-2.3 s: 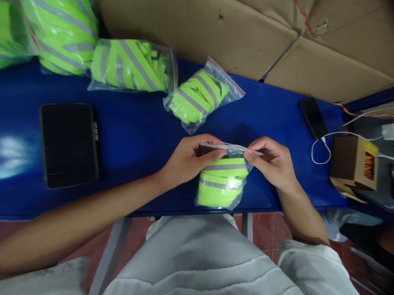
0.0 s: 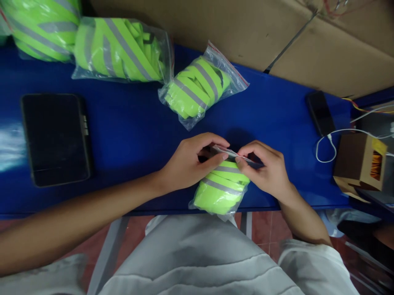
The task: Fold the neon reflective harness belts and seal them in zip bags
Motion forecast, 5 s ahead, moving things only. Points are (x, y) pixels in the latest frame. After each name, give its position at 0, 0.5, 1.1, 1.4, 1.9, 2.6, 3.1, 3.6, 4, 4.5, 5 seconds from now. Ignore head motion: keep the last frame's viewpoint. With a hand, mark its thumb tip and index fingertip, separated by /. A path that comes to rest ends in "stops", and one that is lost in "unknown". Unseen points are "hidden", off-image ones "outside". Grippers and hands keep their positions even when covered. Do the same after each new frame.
zip bag with folded neon harness: (222, 184) (221, 183) (220, 189) (221, 186) (220, 189) (221, 192) (221, 191) (221, 192) (218, 194) (218, 197) (247, 148)
left hand: (229, 156)/(228, 149) (229, 153)/(226, 152) (227, 152)/(225, 155) (228, 154)/(227, 144) (228, 157)/(228, 143) (228, 160)/(231, 147) (227, 153)/(226, 153) (227, 156)/(227, 157) (227, 157)/(227, 159) (228, 155)/(228, 159) (234, 175)/(232, 124)
right hand: (238, 159)/(239, 160) (240, 156)/(240, 158) (234, 161)/(235, 161) (235, 157)/(237, 157) (233, 160)/(235, 159) (233, 160)/(236, 161) (235, 159)/(237, 160) (235, 161)/(237, 163) (232, 163)/(233, 162) (236, 161)/(234, 157) (281, 133)/(281, 130)

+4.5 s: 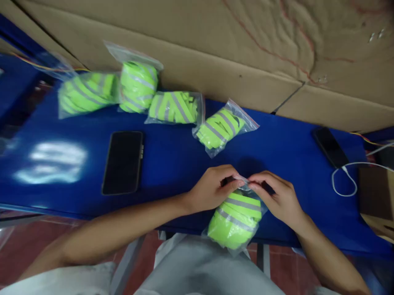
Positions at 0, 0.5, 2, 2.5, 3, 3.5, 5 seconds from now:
zip bag with folded neon harness: (236, 218) (259, 173) (247, 158) (242, 126) stops
zip bag with rolled neon harness: (222, 129) (222, 129) (221, 124) (213, 114) stops
neon reflective harness belt: (88, 93) (88, 93) (88, 93) (88, 93) (64, 61) (224, 155) (210, 161)
clear zip bag: (89, 93) (89, 93) (89, 93) (89, 93) (66, 59) (230, 161) (218, 168)
left hand: (244, 180)/(244, 183) (250, 198)/(247, 154) (228, 165)/(242, 159) (131, 140)/(140, 126) (81, 75)/(42, 53) (216, 169)/(235, 155) (224, 174)/(221, 181)
right hand: (250, 186)/(249, 182) (290, 164)/(289, 161) (245, 186)/(238, 175) (257, 146)/(245, 130) (254, 164)/(255, 144) (252, 170)/(246, 171) (250, 170)/(260, 184)

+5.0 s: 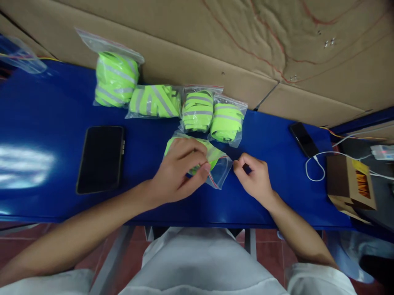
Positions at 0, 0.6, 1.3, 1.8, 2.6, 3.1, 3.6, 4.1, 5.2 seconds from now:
neon reflective harness belt: (196, 155) (208, 162) (216, 164) (221, 167) (254, 154) (254, 161) (254, 176) (233, 187) (220, 195)
clear zip bag: (203, 160) (214, 165) (219, 167) (224, 169) (107, 49) (89, 76) (65, 111) stops
left hand: (207, 164)/(205, 171) (207, 183)/(215, 147) (211, 176)/(227, 151) (214, 178)/(235, 165) (137, 104)/(56, 25) unknown
right hand: (234, 162)/(243, 174) (222, 166)/(223, 166) (218, 178)/(216, 164) (217, 177)/(221, 172) (267, 145)/(266, 152) (258, 162)/(256, 146) (271, 149)/(267, 147) (242, 150)/(238, 154) (236, 173)/(230, 167)

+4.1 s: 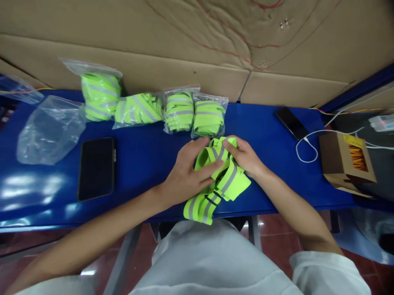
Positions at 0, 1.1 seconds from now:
neon reflective harness belt: (215, 176) (201, 185)
left hand: (212, 174)/(221, 157) (205, 172)/(204, 152)
right hand: (221, 141)/(221, 146) (218, 163)/(210, 158)

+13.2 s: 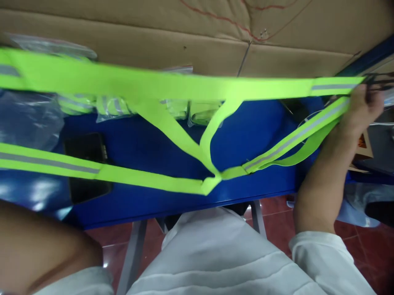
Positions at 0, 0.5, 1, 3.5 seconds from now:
neon reflective harness belt: (200, 131) (202, 136) (209, 151) (226, 88)

